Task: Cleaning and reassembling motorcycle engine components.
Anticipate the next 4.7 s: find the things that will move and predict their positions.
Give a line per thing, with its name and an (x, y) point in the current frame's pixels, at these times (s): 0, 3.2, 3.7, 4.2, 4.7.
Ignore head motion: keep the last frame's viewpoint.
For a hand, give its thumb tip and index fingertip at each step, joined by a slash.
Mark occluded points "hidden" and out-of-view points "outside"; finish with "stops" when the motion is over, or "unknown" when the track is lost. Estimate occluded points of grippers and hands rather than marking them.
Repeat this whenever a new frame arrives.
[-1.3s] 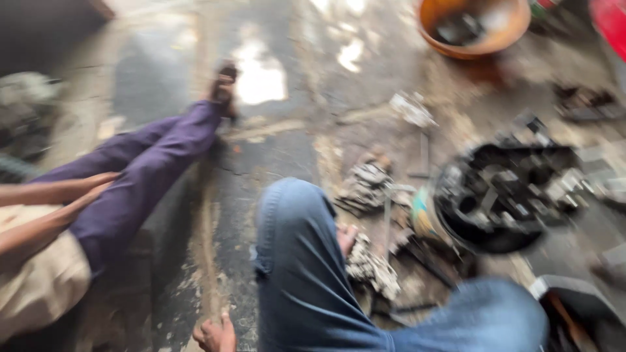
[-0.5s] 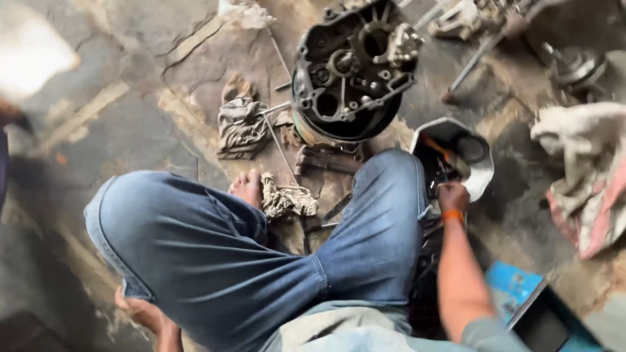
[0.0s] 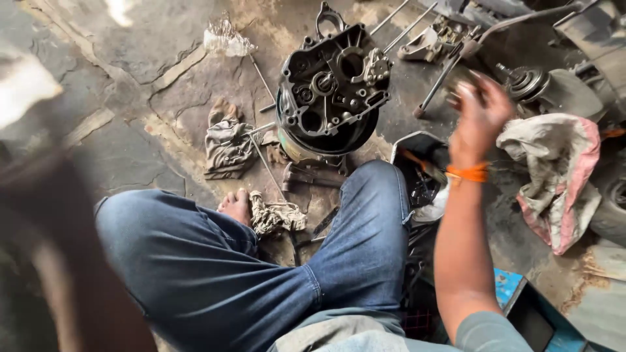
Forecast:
dark grey-brown rag: (227, 143) (227, 143) (227, 143) (227, 143) (228, 126)
right hand: (462, 85)/(471, 75) (252, 150)/(252, 147) (242, 150)/(238, 149) (246, 158)/(242, 156) (265, 121)/(270, 122)

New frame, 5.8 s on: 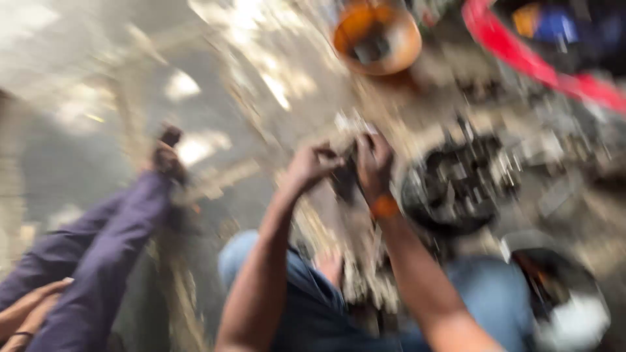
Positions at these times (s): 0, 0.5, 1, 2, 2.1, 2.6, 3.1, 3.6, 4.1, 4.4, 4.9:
small round metal gear: hidden hidden hidden (345, 195) (338, 169) (334, 137) hidden hidden hidden hidden hidden
dark grey-brown rag: (344, 174) (391, 177) (339, 160) (388, 197) (363, 201) (365, 172) (333, 166) (322, 166) (301, 171) (290, 188) (304, 179)
left hand: (339, 161)/(331, 154) (349, 138)/(343, 144) (293, 113)/(290, 115) (346, 173)/(346, 172) (336, 166)/(335, 165) (326, 131)/(327, 136) (324, 132)/(316, 137) (315, 139)/(320, 142) (346, 155)/(338, 145) (332, 142)/(332, 147) (328, 150)/(325, 141)
right hand: (366, 132)/(363, 129) (393, 209)/(386, 214) (424, 219)/(416, 214) (359, 171)/(337, 173) (343, 165)/(331, 165) (382, 145)/(365, 146) (336, 141)/(337, 130) (350, 138)/(350, 128) (356, 144)/(343, 137) (351, 151)/(341, 144) (347, 173)/(351, 159)

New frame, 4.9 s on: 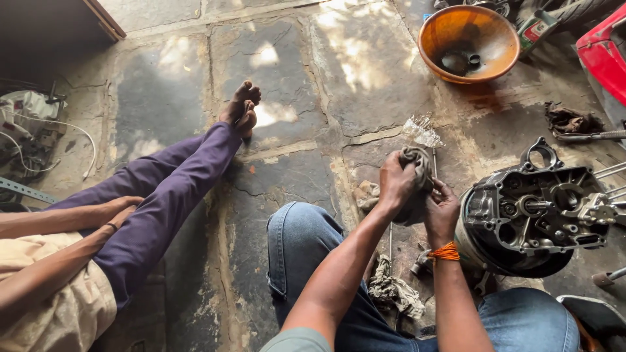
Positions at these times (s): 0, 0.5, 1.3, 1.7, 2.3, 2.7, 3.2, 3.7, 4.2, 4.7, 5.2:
small round metal gear: hidden hidden hidden hidden hidden hidden (438, 168) (424, 164) (411, 160) (414, 158) (416, 148)
dark grey-brown rag: (416, 178) (410, 177) (502, 173) (446, 185) (480, 171) (455, 174) (479, 179) (501, 164) (499, 184) (464, 189) (456, 227)
left hand: (411, 163)/(410, 154) (409, 164)/(409, 150) (432, 163)/(436, 163) (414, 161)/(413, 167) (432, 150)/(415, 171) (417, 160)/(412, 166) (430, 162)/(430, 162) (422, 161)/(421, 168) (404, 154)/(404, 155) (408, 152)/(410, 157) (406, 142)/(409, 138)
right hand: (423, 190)/(430, 177) (432, 185)/(429, 182) (467, 185)/(456, 177) (431, 179)/(430, 168) (425, 183)/(422, 173) (437, 170)/(432, 173) (444, 176)/(443, 169) (432, 169)/(437, 157) (453, 181)/(453, 177) (434, 189)/(441, 183) (399, 290)/(404, 286)

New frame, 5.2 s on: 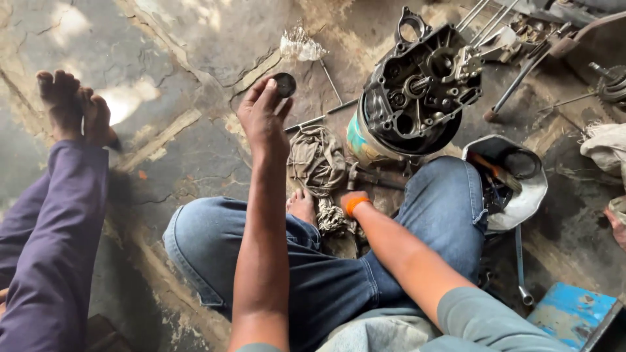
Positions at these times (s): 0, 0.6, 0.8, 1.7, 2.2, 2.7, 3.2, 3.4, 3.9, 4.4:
small round metal gear: (283, 85) (274, 112) hidden hidden hidden hidden hidden hidden hidden hidden
light beige rag: (333, 215) (321, 151) (312, 121) (341, 97) (304, 117) (297, 126) (292, 88) (282, 88) (366, 128) (337, 122)
left hand: (269, 83)/(271, 76) (231, 82)/(279, 65) (271, 88)/(294, 71) (256, 106)/(273, 103) (298, 96)/(298, 89) (302, 101)/(329, 87) (292, 82)/(298, 75) (254, 69)/(264, 60) (363, 123)/(359, 127) (315, 72)/(315, 94)
right hand: (345, 212)/(348, 206) (330, 141)/(324, 123) (307, 129)/(309, 100) (387, 74)/(363, 69) (306, 129)/(301, 100) (373, 48)/(329, 23) (298, 131)/(310, 76) (312, 168)/(304, 122) (358, 120)/(348, 109) (359, 142)/(355, 119)

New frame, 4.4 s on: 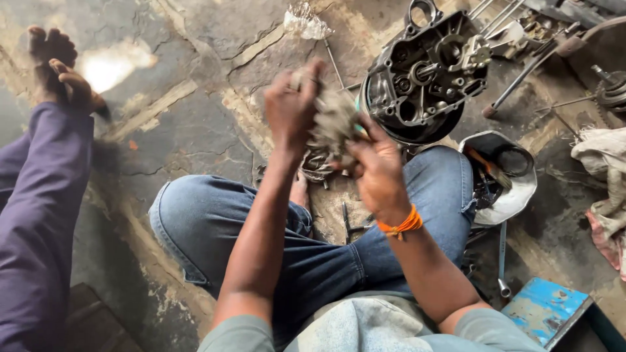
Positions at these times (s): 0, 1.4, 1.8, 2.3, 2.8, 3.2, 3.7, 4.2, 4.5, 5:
light beige rag: (333, 119) (329, 106) (321, 111) (296, 89) (275, 80) (340, 117) (359, 129) (355, 174) (317, 176) (320, 96)
left hand: (315, 66)/(314, 89) (316, 90)/(326, 84) (329, 109)/(335, 107) (296, 82)/(307, 61) (280, 77)/(284, 73) (328, 126)/(329, 105) (352, 136)/(351, 112) (344, 208)/(359, 174) (331, 178)/(325, 149) (335, 108)/(333, 98)
right hand: (356, 140)/(353, 116) (346, 96)/(344, 79) (320, 119)/(328, 60) (445, 79)/(375, 31) (289, 210)/(276, 143) (323, 133)/(313, 95) (318, 147)/(313, 125) (315, 147)/(321, 103) (348, 88)/(356, 58) (346, 132)/(345, 97)

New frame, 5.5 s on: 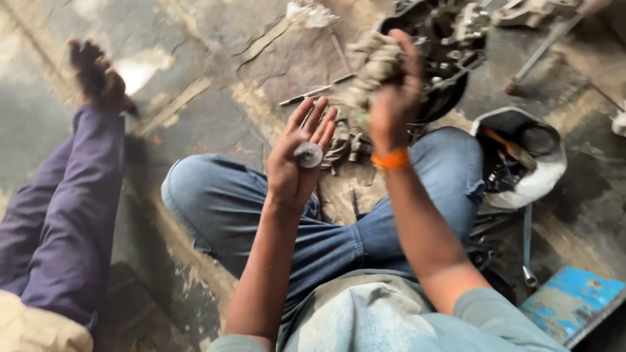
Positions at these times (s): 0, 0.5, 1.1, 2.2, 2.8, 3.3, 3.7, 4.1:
small round metal gear: (308, 154) (308, 145) (308, 134) (354, 114) (353, 128) (352, 138) (352, 146) (381, 149)
light beige rag: (375, 70) (311, 144) (332, 88) (346, 112) (335, 137) (330, 121) (286, 138) (333, 184)
left hand: (307, 138)/(311, 99) (249, 124)/(291, 88) (254, 112)/(296, 82) (81, 76)/(78, 62) (73, 80)/(67, 67) (100, 79)/(99, 66) (252, 113)/(265, 112) (314, 133)/(331, 148)
right hand: (383, 76)/(383, 47) (307, 162)/(299, 148) (340, 76)/(334, 67) (369, 102)/(355, 97) (313, 170)/(311, 131) (319, 153)/(310, 133) (349, 150)/(342, 126) (389, 162)/(381, 132)

